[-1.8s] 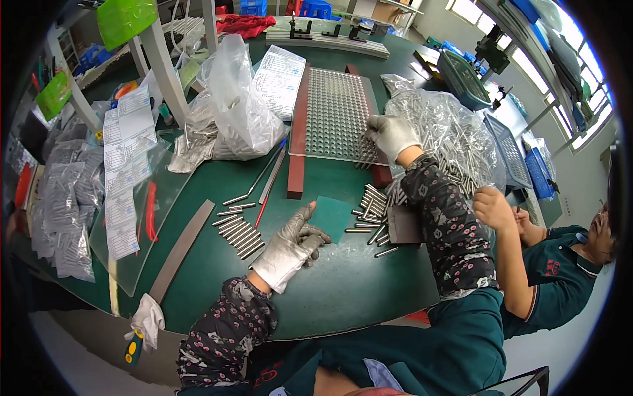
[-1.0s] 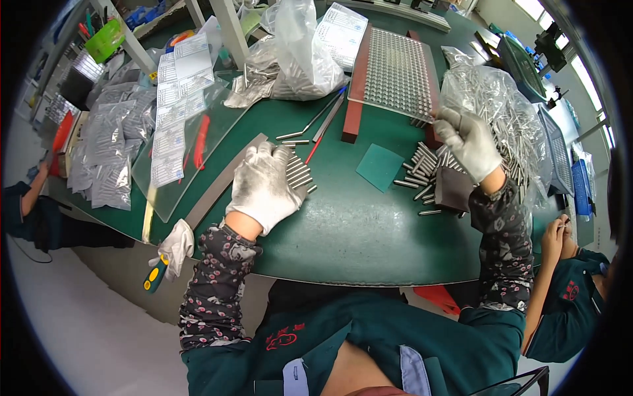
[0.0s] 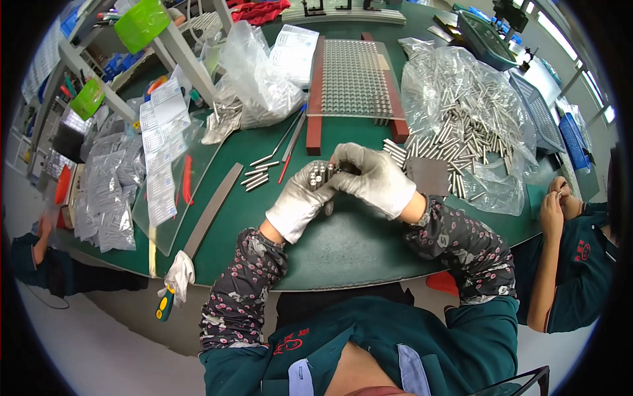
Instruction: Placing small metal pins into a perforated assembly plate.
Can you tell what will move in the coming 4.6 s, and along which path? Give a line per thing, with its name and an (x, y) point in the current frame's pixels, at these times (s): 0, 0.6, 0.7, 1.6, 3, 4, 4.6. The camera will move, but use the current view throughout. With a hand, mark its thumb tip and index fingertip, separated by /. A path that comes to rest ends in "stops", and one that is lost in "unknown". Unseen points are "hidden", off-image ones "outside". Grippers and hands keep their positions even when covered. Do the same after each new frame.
bunch of small metal pins: (319, 175) (315, 186) (316, 188) (317, 185) (303, 129) (307, 146) (330, 127)
small metal pin: (333, 168) (388, 97) (386, 98) (385, 95) hidden hidden (374, 83)
left hand: (335, 186)/(337, 175) (329, 183)/(329, 172) (330, 183)/(329, 173) (330, 180)/(330, 171) (305, 126)/(301, 119) (303, 138)/(306, 118) (353, 114)/(353, 112)
right hand: (330, 185)/(333, 169) (388, 87)/(389, 82) (387, 88)/(388, 83) (405, 95)/(387, 81) (396, 113)/(396, 99) (404, 100)/(392, 91) (381, 78)/(381, 78)

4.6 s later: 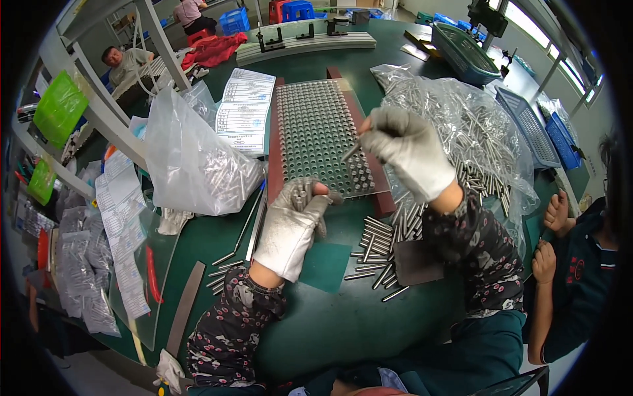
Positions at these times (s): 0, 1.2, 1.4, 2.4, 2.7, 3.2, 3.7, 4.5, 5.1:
right hand: (359, 144)/(359, 141) (364, 146)/(362, 138) (365, 147)/(363, 141) (382, 192)/(389, 154) (384, 191)/(391, 154) (386, 188)/(391, 158) (387, 190)/(392, 157) (387, 187)/(391, 164) (387, 188)/(391, 166)

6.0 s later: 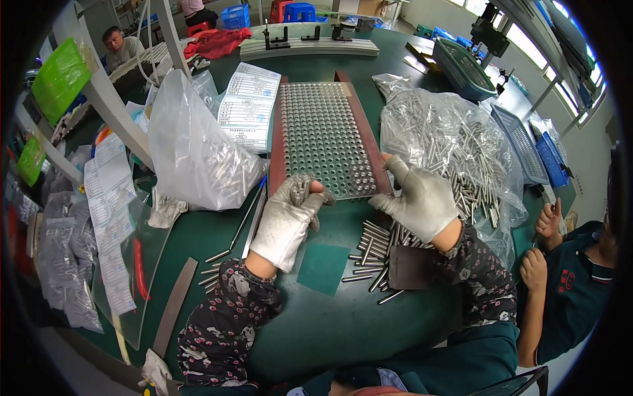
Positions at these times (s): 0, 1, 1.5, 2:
right hand: (376, 202)/(388, 162) (369, 139)/(370, 134) (356, 144)/(361, 139) (357, 141)/(362, 137)

